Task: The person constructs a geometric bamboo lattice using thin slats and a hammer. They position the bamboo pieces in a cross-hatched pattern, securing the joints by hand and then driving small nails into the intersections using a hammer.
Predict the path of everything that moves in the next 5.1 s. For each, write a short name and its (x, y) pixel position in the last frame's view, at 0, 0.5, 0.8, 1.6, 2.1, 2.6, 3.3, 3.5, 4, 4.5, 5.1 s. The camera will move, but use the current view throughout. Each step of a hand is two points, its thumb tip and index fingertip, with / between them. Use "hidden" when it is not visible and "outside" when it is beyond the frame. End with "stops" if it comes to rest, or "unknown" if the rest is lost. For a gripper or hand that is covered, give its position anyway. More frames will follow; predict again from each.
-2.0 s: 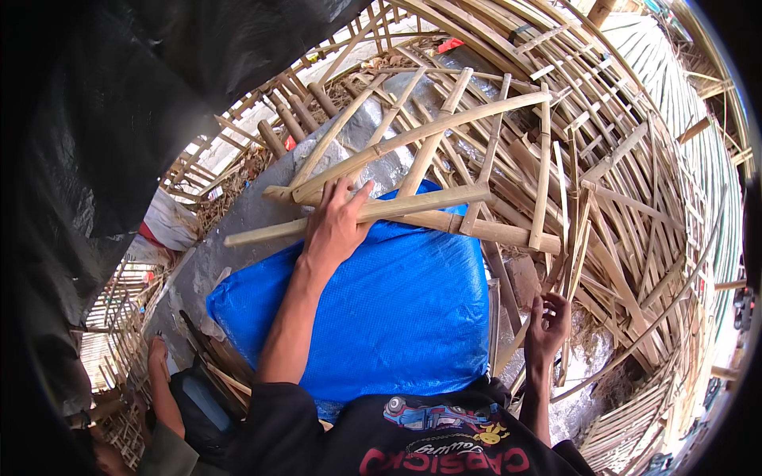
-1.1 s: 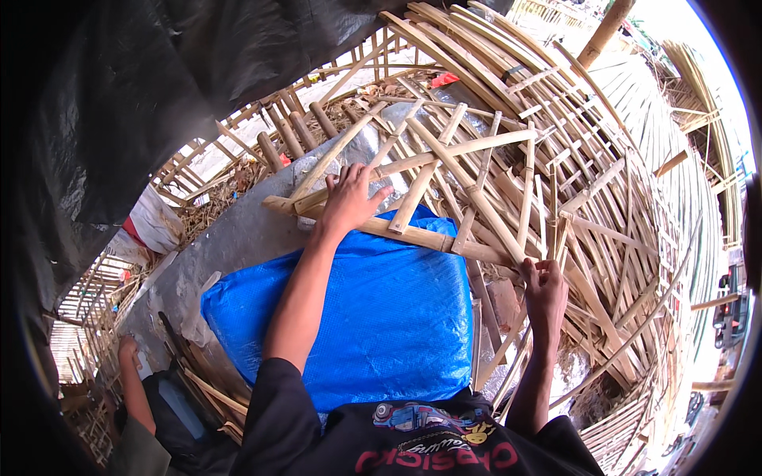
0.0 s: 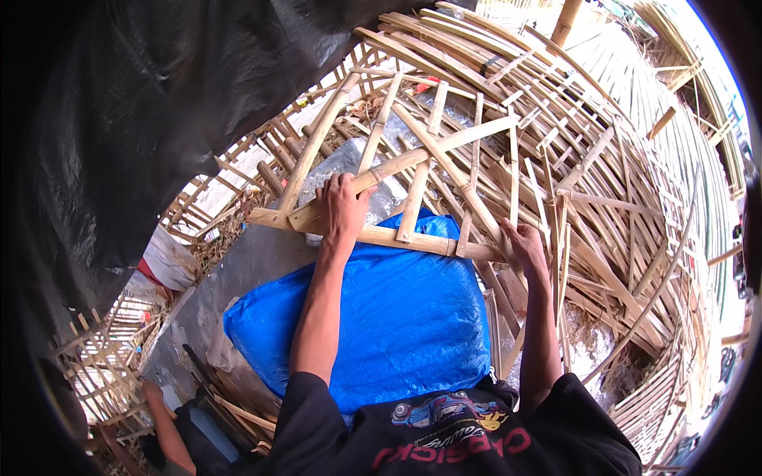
bamboo lattice frame: (423, 163) (401, 138) (415, 133) (435, 148) (447, 149) (426, 165) (385, 236) (385, 235) (375, 249) stops
loose bamboo slat: (455, 175) (442, 176) (422, 162) (506, 160) (507, 131) (471, 84) (416, 147) (435, 149) (441, 290) (442, 285) (416, 276)
left hand: (375, 188)/(352, 179) (334, 186)/(309, 173) (335, 195)/(311, 180) (341, 204)/(318, 184) (349, 205)/(327, 188) (337, 225)/(309, 202) (404, 262)/(371, 235) (395, 264)/(366, 240) (391, 269)/(359, 242) (384, 267)/(358, 245) (386, 270)/(344, 231)
right hand: (505, 220)/(511, 234) (495, 231)/(522, 211) (456, 242)/(466, 228) (513, 265)/(512, 263) (521, 188)/(518, 204) (482, 118)/(499, 125) (426, 176)/(443, 185) (443, 184)/(457, 189) (508, 346)/(514, 363) (509, 339)/(518, 354) (458, 312)/(470, 320)

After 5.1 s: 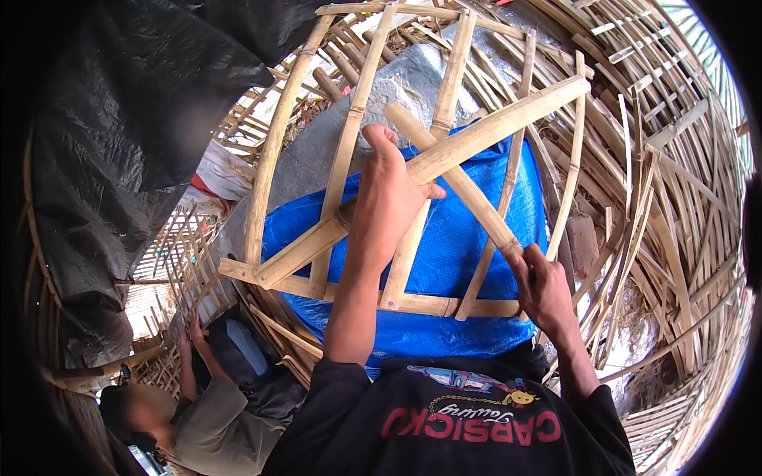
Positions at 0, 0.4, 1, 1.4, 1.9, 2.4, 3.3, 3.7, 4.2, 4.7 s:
bamboo lattice frame: (426, 164) (425, 165) (428, 159) (429, 164) (421, 163) (424, 168) (429, 141) (439, 35) (457, 47) (460, 47)
loose bamboo slat: (476, 202) (445, 167) (430, 162) (441, 176) (430, 156) (427, 159) (433, 137) (423, 17) (438, 32) (436, 32)
left hand: (440, 189)/(392, 137) (442, 187)/(398, 137) (442, 190)/(391, 141) (437, 191)/(389, 145) (439, 190)/(392, 137) (444, 189)/(394, 145) (268, 57)/(280, 77) (177, 14)/(201, 30) (177, 31)/(203, 36) (173, 36)/(201, 39)
right hand: (515, 257)/(527, 270) (506, 226)/(517, 227) (505, 249)/(517, 230) (559, 267)/(563, 262) (556, 259)/(558, 255) (553, 238)/(550, 232) (568, 220)/(563, 212) (618, 126)/(610, 116) (631, 137)/(613, 136) (637, 137)/(617, 131)

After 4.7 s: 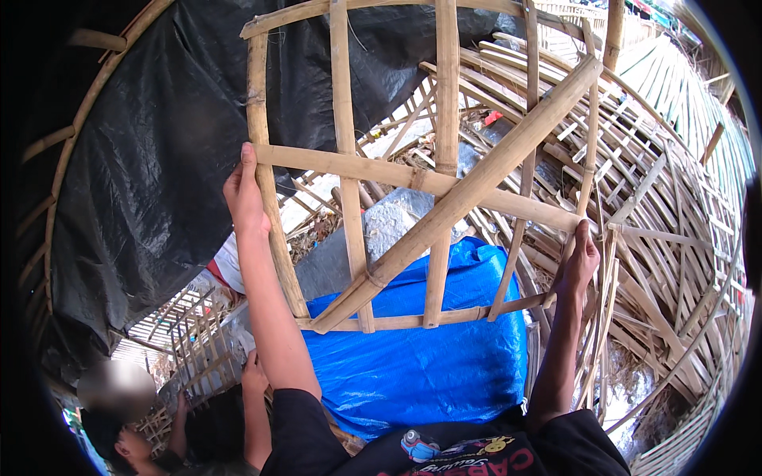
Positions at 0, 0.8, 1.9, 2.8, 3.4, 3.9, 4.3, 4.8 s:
bamboo lattice frame: (444, 190) (446, 221) (456, 156) (376, 142) (323, 281) (329, 291) (318, 305) (326, 308)
loose bamboo slat: (429, 181) (427, 192) (437, 121) (372, 116) (286, 321) (295, 327) (317, 324) (327, 321)
left hand: (244, 147)/(261, 154) (265, 148)/(282, 161) (329, 129)/(339, 140) (210, 151)/(225, 142) (287, 254)/(303, 248) (324, 276)/(336, 263) (339, 269)/(341, 248) (352, 266)/(351, 244)
right hand: (584, 223)/(569, 224) (587, 235)/(571, 243) (559, 130)/(565, 138) (558, 101)/(557, 102) (394, 381)/(408, 375) (518, 386)/(523, 382) (586, 415)/(584, 425) (610, 416)/(620, 421)

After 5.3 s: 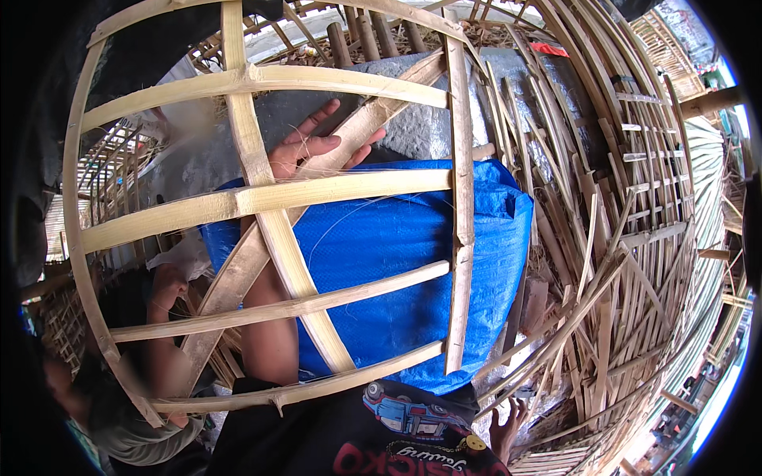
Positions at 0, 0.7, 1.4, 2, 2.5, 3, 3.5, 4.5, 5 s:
bamboo lattice frame: (280, 196) (289, 179) (265, 200) (290, 192) (283, 195) (283, 191) (346, 187) (342, 186) (349, 184)
loose bamboo slat: (272, 217) (249, 221) (275, 209) (302, 173) (289, 200) (273, 200) (338, 199) (349, 199) (357, 196)
black claw hammer: (506, 402) (514, 391) (613, 393) (486, 168) (485, 196) (502, 210) (557, 230) (539, 215) (544, 218)
left hand: (328, 155)/(336, 118) (307, 152)/(324, 122) (343, 142)/(341, 107) (369, 142)/(368, 102) (351, 143)/(351, 104) (346, 118)/(362, 95) (392, 119)/(418, 129) (385, 124)/(405, 136) (391, 127)/(408, 138)
right hand: (491, 414)/(508, 399) (504, 400)/(515, 384) (583, 371)/(586, 369) (473, 170)/(493, 172) (466, 196)/(485, 192) (477, 212)/(495, 214) (523, 223)/(531, 231) (509, 214)/(517, 216) (510, 215)/(517, 216)

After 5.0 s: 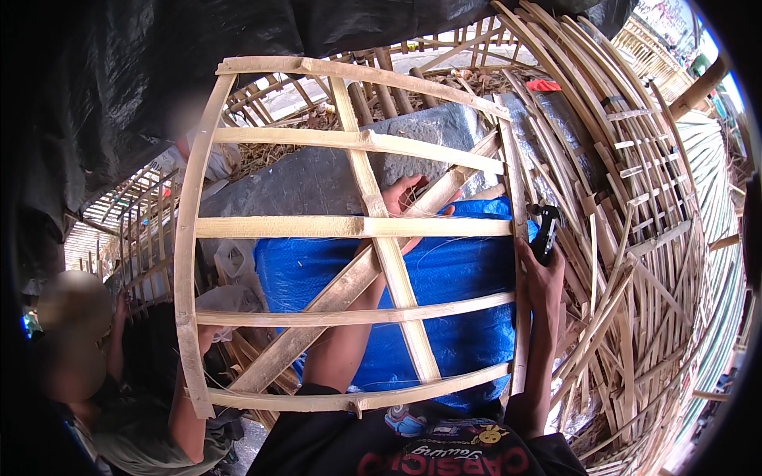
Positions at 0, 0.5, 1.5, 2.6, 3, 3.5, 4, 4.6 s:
bamboo lattice frame: (375, 226) (369, 229) (378, 235) (392, 216) (425, 211) (428, 204) (420, 200) (331, 109)
loose bamboo slat: (383, 236) (379, 234) (385, 240) (464, 222) (482, 223) (479, 224) (465, 236) (344, 126)
black claw hammer: (544, 238) (550, 238) (548, 238) (582, 254) (595, 271) (580, 275) (578, 275) (578, 262)
left hand: (407, 175)/(422, 184) (407, 177)/(423, 182) (413, 179)/(438, 175) (447, 179)/(484, 176) (465, 178)/(501, 177) (474, 178)/(510, 177) (440, 149)/(467, 157) (361, 7)/(369, 26)
right hand: (514, 240)/(521, 240) (519, 243)/(534, 251) (519, 244)/(533, 249) (569, 255)/(572, 240) (578, 263)/(584, 258) (571, 264)/(567, 260) (558, 276)/(565, 255) (582, 243)/(566, 258)

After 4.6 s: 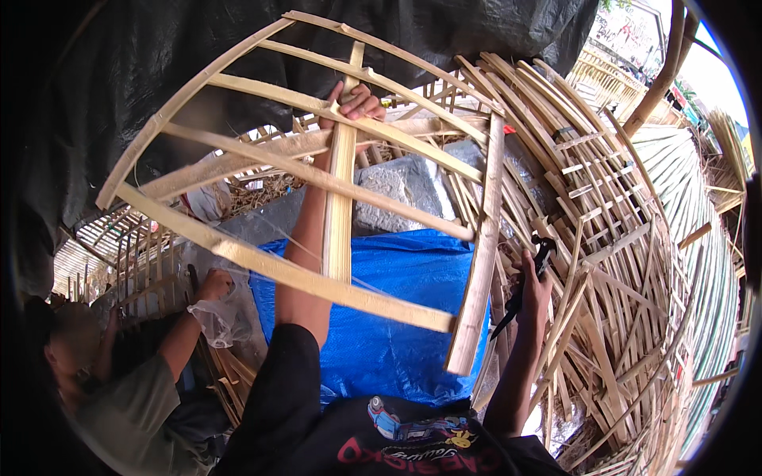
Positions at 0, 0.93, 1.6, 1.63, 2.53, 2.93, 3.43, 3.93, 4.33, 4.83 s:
bamboo lattice frame: (333, 155) (400, 88) (421, 191) (420, 194) (409, 210) (407, 207) (407, 207) (407, 207) (407, 207) (407, 213)
loose bamboo slat: (342, 167) (372, 104) (421, 195) (420, 197) (417, 213) stops
black claw hammer: (532, 271) (656, 307) (484, 209) (486, 212) (513, 246) (539, 251) (529, 304) (499, 289) (462, 211) (449, 225)
left hand: (356, 84)/(360, 98) outside/(356, 19) (436, 147)/(410, 144) (439, 153)/(412, 147) (420, 210)/(400, 183) (384, 247)/(386, 233) (321, 384)/(368, 339) (293, 342)/(348, 329) (346, 304)/(383, 278) (391, 308)/(379, 272)
right hand: (533, 253)/(523, 270) (659, 287)/(650, 312) (476, 222)/(489, 216) (479, 228)/(492, 221) (500, 266)/(496, 250) (527, 266)/(529, 268) (498, 294)/(493, 294) (485, 278)/(479, 278) (449, 224)/(466, 229) (436, 237)/(451, 236)

